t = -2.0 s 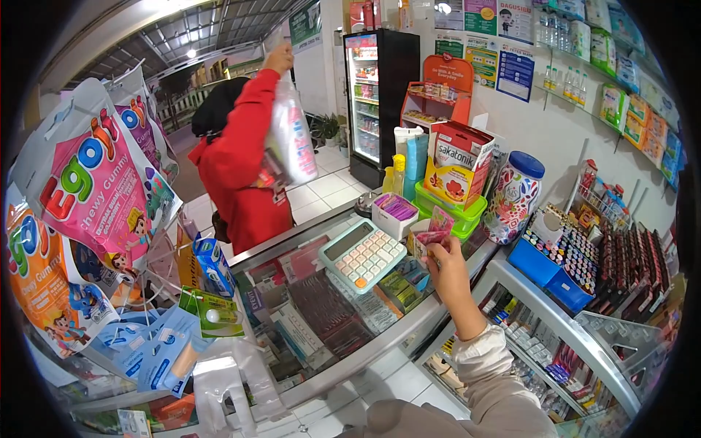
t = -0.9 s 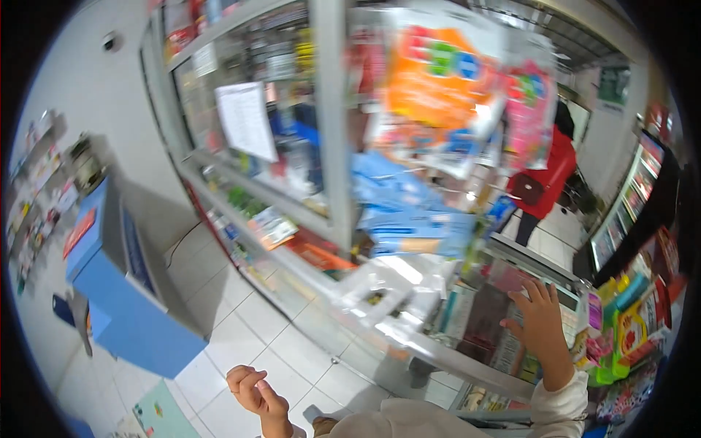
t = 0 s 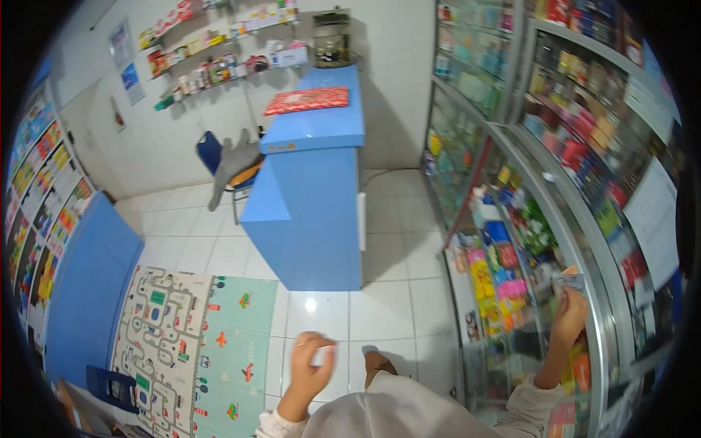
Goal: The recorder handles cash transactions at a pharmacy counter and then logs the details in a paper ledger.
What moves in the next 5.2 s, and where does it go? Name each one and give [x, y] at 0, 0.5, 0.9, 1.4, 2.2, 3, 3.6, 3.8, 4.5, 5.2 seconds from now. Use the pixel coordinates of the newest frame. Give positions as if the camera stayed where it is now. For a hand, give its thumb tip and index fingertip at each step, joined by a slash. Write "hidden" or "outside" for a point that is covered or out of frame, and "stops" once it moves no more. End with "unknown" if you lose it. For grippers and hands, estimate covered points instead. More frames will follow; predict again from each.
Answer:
banknotes: [568, 280] [240, 265] [196, 241] [199, 205] [200, 190] [232, 201] [236, 210] [249, 224] hidden hidden
cash drawer: hidden hidden [236, 196] [236, 196] [236, 196] [236, 196] [236, 196] [236, 196] [245, 206] [256, 196]
red floral ledger book: [308, 101] [308, 101] [308, 101] [308, 101] [308, 101] [308, 101] [308, 101] [308, 101] [308, 101] [330, 120]
left hand: [332, 348]/[332, 346] [255, 281]/[250, 274] [195, 256]/[198, 256] [195, 222]/[197, 223] [194, 200]/[195, 203] [224, 207]/[228, 212] [232, 213]/[235, 217] [248, 229]/[248, 234] [219, 214]/[219, 219] [243, 209]/[248, 220]
right hand: [562, 296]/[560, 292] [248, 257]/[244, 258] [210, 231]/[213, 233] [260, 217]/[259, 220] [205, 201]/[204, 205] [243, 212]/[238, 214] [238, 222]/[244, 230] [229, 227]/[237, 230] [271, 120]/[274, 118] [349, 97]/[357, 106]

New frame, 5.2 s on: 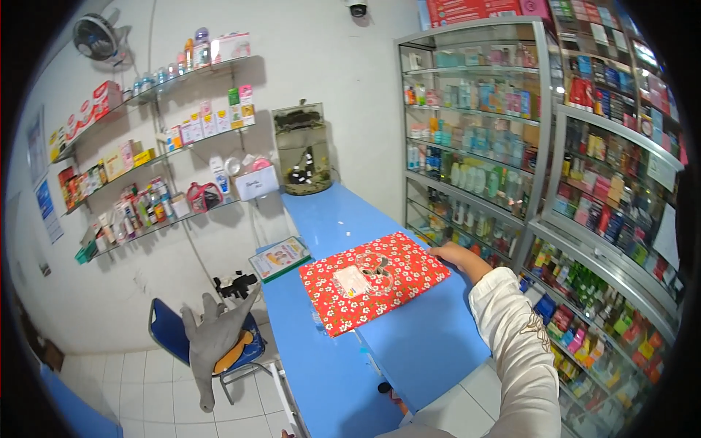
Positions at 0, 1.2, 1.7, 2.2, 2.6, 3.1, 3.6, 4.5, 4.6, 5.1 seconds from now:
red floral ledger book: [373, 281] [395, 331] [364, 321] [350, 324] [364, 299] stops
black pen: hidden [389, 293] [389, 293] [389, 293] [380, 261] [431, 277] [419, 279] stops
left hand: [280, 425]/[290, 431] [352, 421]/[343, 423] [305, 387]/[291, 381] [350, 382]/[363, 368] [385, 361]/[389, 342] [426, 352]/[425, 338] stops
right hand: [422, 252]/[426, 258] [441, 275]/[430, 265] [415, 294]/[400, 280] [406, 306]/[406, 296] [386, 268]/[388, 262] [399, 316]/[407, 311] [404, 323]/[418, 314] stops

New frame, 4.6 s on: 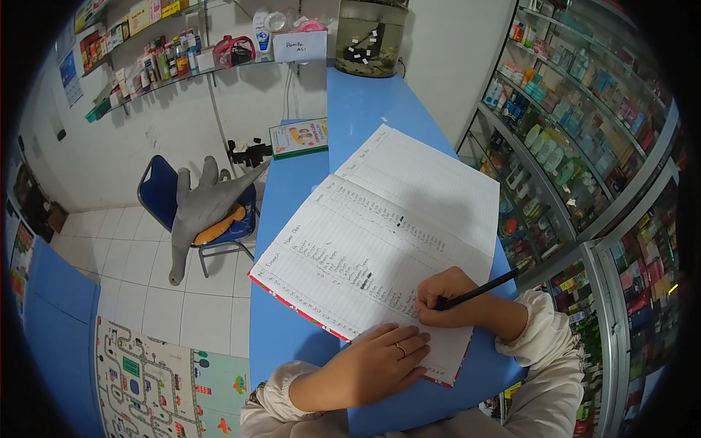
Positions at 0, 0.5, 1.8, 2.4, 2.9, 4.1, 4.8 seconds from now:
black pen: [470, 292] [472, 285] [479, 273] [486, 272] [489, 272] [490, 294] [487, 289]
right hand: [416, 309]/[438, 307] [416, 305]/[439, 304] [420, 294]/[442, 295] [416, 293]/[441, 291] [417, 290]/[442, 289] [402, 319]/[419, 311] [410, 312]/[436, 308]

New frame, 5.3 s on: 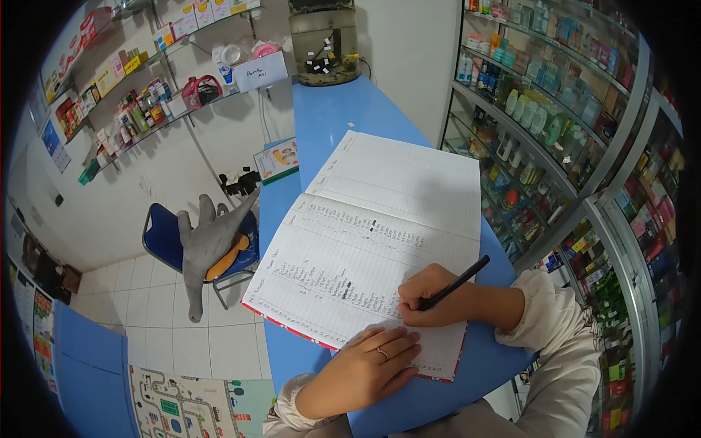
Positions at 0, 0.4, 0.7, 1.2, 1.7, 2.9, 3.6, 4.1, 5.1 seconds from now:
black pen: [447, 289] [448, 290] [450, 277] [447, 282] [447, 280] [446, 269] [443, 268] [459, 213] hidden
right hand: [399, 313]/[425, 306] [400, 312]/[425, 308] [402, 306]/[426, 301] [402, 305]/[426, 300] [402, 303]/[425, 298] [404, 294]/[427, 289] [406, 291]/[429, 285] [418, 241]/[439, 240] unknown

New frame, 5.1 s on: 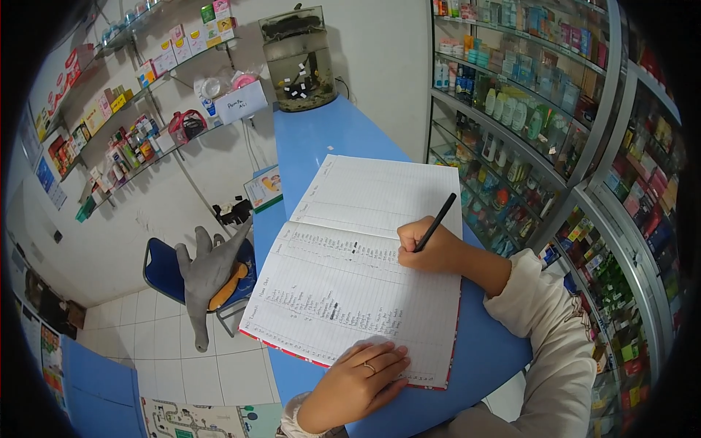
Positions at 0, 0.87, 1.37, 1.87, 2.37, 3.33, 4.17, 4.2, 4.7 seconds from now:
black pen: hidden [432, 227] [433, 223] [437, 224] [433, 228] [433, 226] [474, 196] [463, 197] [453, 191]

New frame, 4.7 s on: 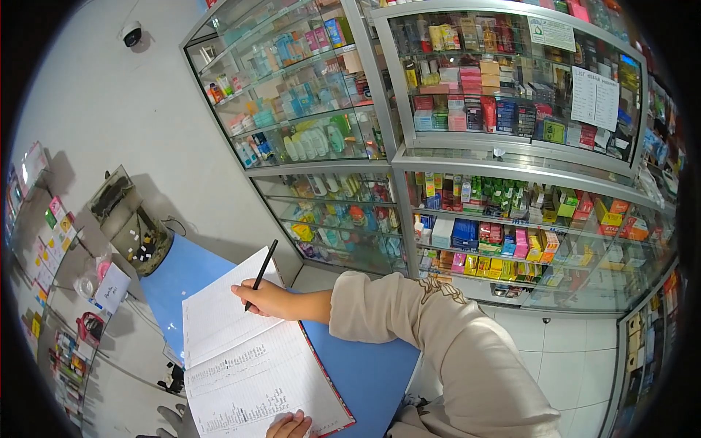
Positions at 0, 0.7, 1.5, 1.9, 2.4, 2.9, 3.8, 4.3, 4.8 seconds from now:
black pen: [261, 275] [255, 323] [284, 356] [288, 359] [290, 363] [290, 360] [289, 358] [266, 307] [268, 305]
right hand: [233, 286]/[246, 303] [239, 358]/[250, 345] [287, 399]/[293, 384] [289, 399]/[292, 386] [286, 402]/[293, 388] [290, 398]/[294, 386] [289, 395]/[292, 382] [265, 346]/[273, 335] [265, 340]/[273, 329]

